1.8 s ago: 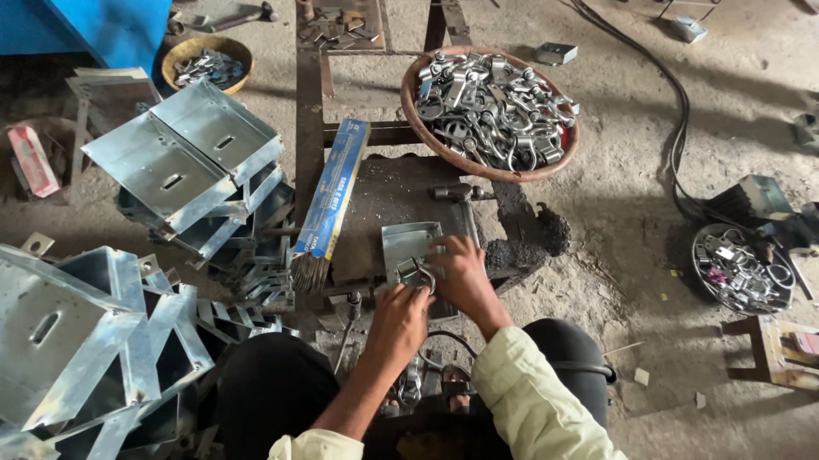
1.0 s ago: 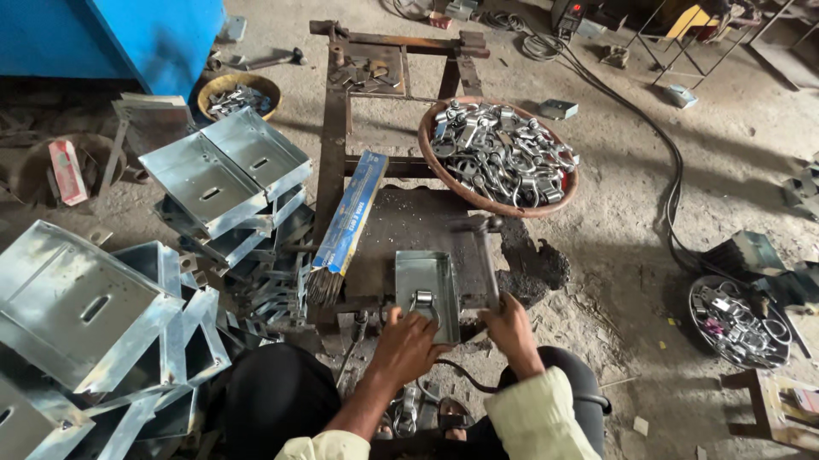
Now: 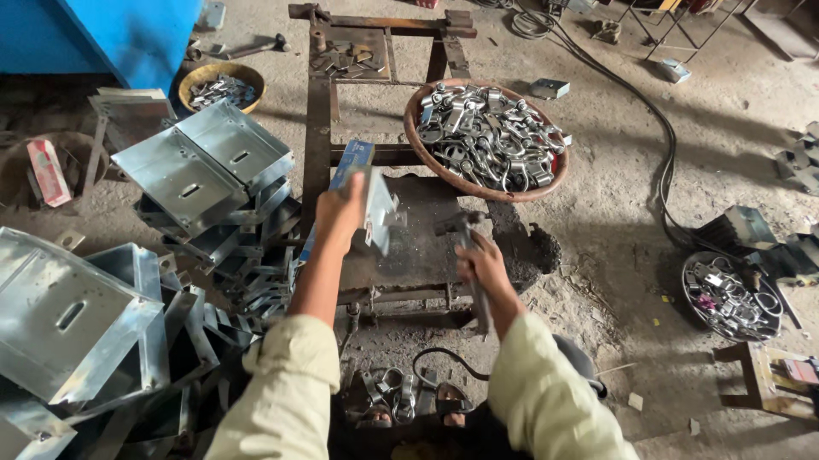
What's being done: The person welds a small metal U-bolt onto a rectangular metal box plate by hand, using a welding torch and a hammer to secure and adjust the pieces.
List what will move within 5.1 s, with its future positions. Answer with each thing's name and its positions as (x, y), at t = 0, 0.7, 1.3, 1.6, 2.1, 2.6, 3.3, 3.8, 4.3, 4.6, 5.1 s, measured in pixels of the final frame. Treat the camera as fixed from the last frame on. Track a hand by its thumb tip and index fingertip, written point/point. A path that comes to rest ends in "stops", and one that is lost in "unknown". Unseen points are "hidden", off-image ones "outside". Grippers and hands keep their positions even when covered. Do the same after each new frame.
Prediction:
small rectangular metal box: (376, 208) (398, 233) stops
steel hammer: (472, 264) (457, 246) stops
red and black welding electrode holder: hidden hidden hidden (633, 354) (607, 283) (567, 281) (564, 282) (568, 283) (587, 291) (603, 299) (590, 289)
left hand: (360, 179)/(359, 202) (367, 257)/(352, 274) (398, 216)/(397, 215) (397, 217)/(395, 212) (402, 224)/(398, 220) (400, 222)/(400, 218) stops
right hand: (460, 251)/(465, 232) (613, 317)/(621, 311) (607, 376)/(589, 375) (661, 373)/(645, 355) (572, 300)/(630, 295) (529, 308)/(582, 284) (530, 312)/(579, 285) (532, 310)/(582, 286) (544, 311)/(603, 295) (566, 310)/(621, 303) (548, 305)/(607, 294)

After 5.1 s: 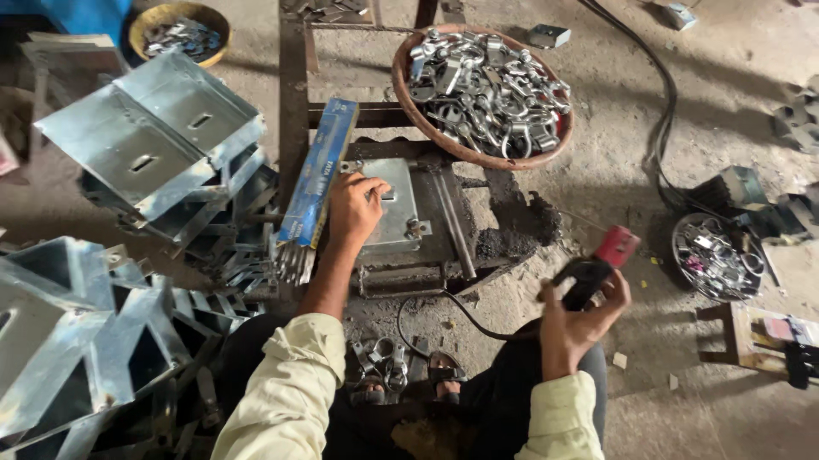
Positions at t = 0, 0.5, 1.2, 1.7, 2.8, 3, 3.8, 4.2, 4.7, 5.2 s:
red and black welding electrode holder: (599, 267) (591, 276) (497, 289) (491, 285) (468, 299) (487, 295) (567, 271) (590, 276) (588, 279) (583, 270)
right hand: (551, 282)/(617, 272) (543, 302)/(599, 289) (462, 315)/(512, 289) (459, 313)/(507, 288) (437, 324)/(490, 297) (450, 322)/(504, 296) (521, 279)/(585, 275) (546, 282)/(596, 286) (542, 281)/(599, 285) (532, 275)/(596, 273)

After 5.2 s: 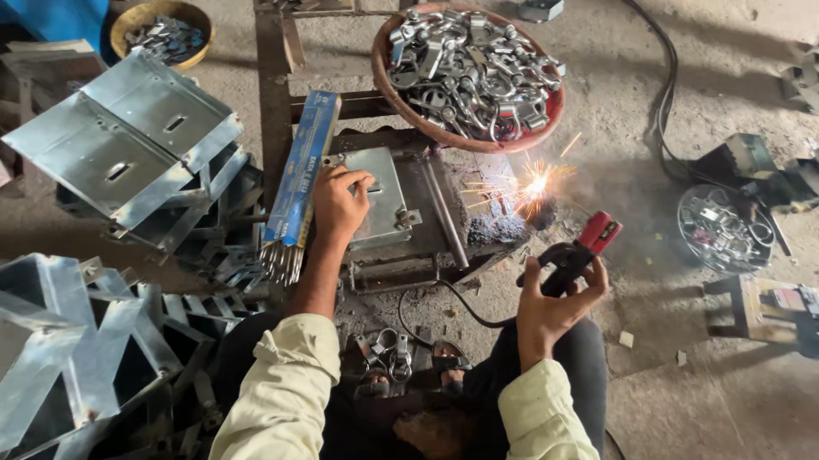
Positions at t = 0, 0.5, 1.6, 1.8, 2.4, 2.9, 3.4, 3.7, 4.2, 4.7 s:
red and black welding electrode holder: (580, 254) (584, 260) (488, 266) stops
right hand: (528, 261)/(594, 257) (534, 265)/(599, 264) (457, 294)/(507, 268) (455, 294)/(503, 267) (453, 293)/(498, 265) (449, 296)/(496, 266) (448, 305)/(486, 277) (448, 297)/(496, 267) stops

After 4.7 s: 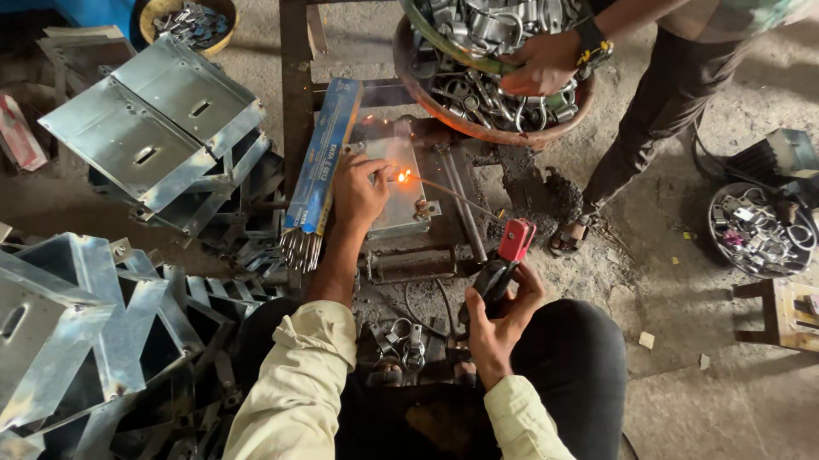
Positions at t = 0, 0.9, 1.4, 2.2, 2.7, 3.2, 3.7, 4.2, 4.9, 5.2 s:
red and black welding electrode holder: (504, 261) (499, 261) (672, 339) (644, 380) (553, 259) (484, 279) (480, 277) (475, 279) (652, 375) (625, 416)
left hand: (386, 169)/(388, 166) (383, 165)/(386, 165) (388, 167)/(391, 162) (387, 164)/(387, 161) (390, 163)/(387, 158) (390, 168)/(386, 163) (384, 169)/(387, 164) (384, 166)/(386, 161) (388, 163)/(384, 157) (413, 209)/(353, 193)
right hand: (471, 291)/(520, 265) (465, 292)/(514, 267) (706, 348)/(681, 319) (676, 382)/(654, 360) (501, 298)/(559, 258) (447, 308)/(503, 273) (445, 306)/(501, 269) (444, 306)/(491, 267) (697, 376)/(681, 349) (635, 383)/(616, 384)

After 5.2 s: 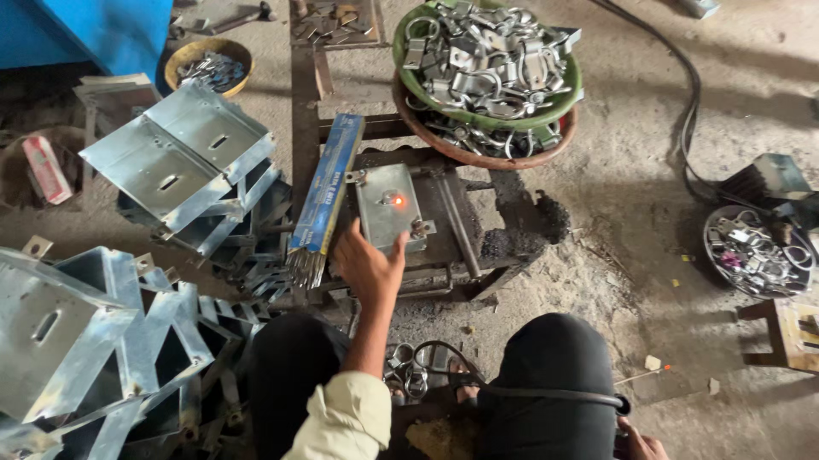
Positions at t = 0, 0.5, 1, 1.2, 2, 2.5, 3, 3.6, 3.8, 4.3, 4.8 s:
small rectangular metal box: (389, 210) (396, 192) (381, 248) (382, 248) (385, 258) (381, 259) (385, 256) (384, 257) (382, 253) (403, 218) (401, 214)
metal U-bolt ring latch: (390, 201) (404, 177) (378, 272) (378, 265) (377, 277) (376, 276) (380, 272) (382, 251) (378, 246) (403, 207) (400, 200)
red and black welding electrode holder: (623, 434) hidden hidden hidden hidden hidden hidden hidden hidden hidden (650, 337)
left hand: (408, 233)/(354, 220) (429, 228)/(368, 209) (322, 292)/(387, 270) (320, 305)/(369, 283) (338, 309)/(380, 286) (335, 303)/(380, 282) (336, 303)/(401, 291) (345, 274)/(427, 273) (339, 263)/(425, 259) (384, 262)/(349, 196) (361, 252)/(332, 205)
right hand: (631, 400)/(613, 403) (647, 377)/(637, 378) (445, 343)/(448, 320) (339, 354)/(343, 315) (375, 334)/(363, 286) (352, 342)/(357, 287) (380, 340)/(376, 314) (484, 301)/(483, 292) (495, 300)/(492, 291) (651, 397)/(604, 429) (688, 345)/(664, 322)

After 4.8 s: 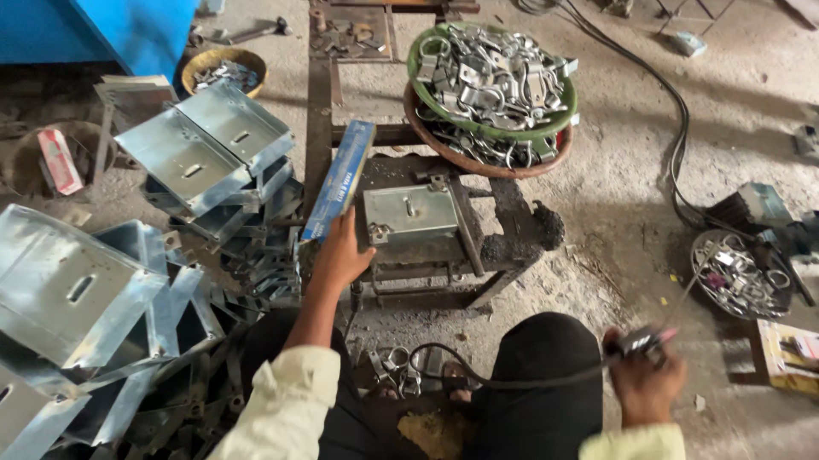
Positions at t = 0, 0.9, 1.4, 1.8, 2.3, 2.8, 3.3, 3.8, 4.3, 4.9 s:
red and black welding electrode holder: (639, 345) (506, 268) (494, 272) (495, 269) (502, 259) (508, 257) (518, 260) (505, 264) (502, 264) (458, 309)
left hand: (372, 254)/(348, 209) (331, 239)/(322, 227) (331, 237)/(323, 224) (333, 237)/(326, 223) (331, 239)/(325, 225) (328, 242)/(322, 226) (329, 240)/(322, 227) (332, 240)/(324, 226) (331, 240)/(325, 225) (328, 241)/(317, 226)
right hand: (673, 353)/(651, 332) (468, 290)/(526, 262) (462, 300)/(512, 267) (464, 296)/(512, 261) (477, 287)/(518, 252) (486, 283)/(521, 252) (491, 282)/(529, 258) (479, 287)/(517, 258) (477, 290)/(512, 259) (425, 341)/(469, 298)

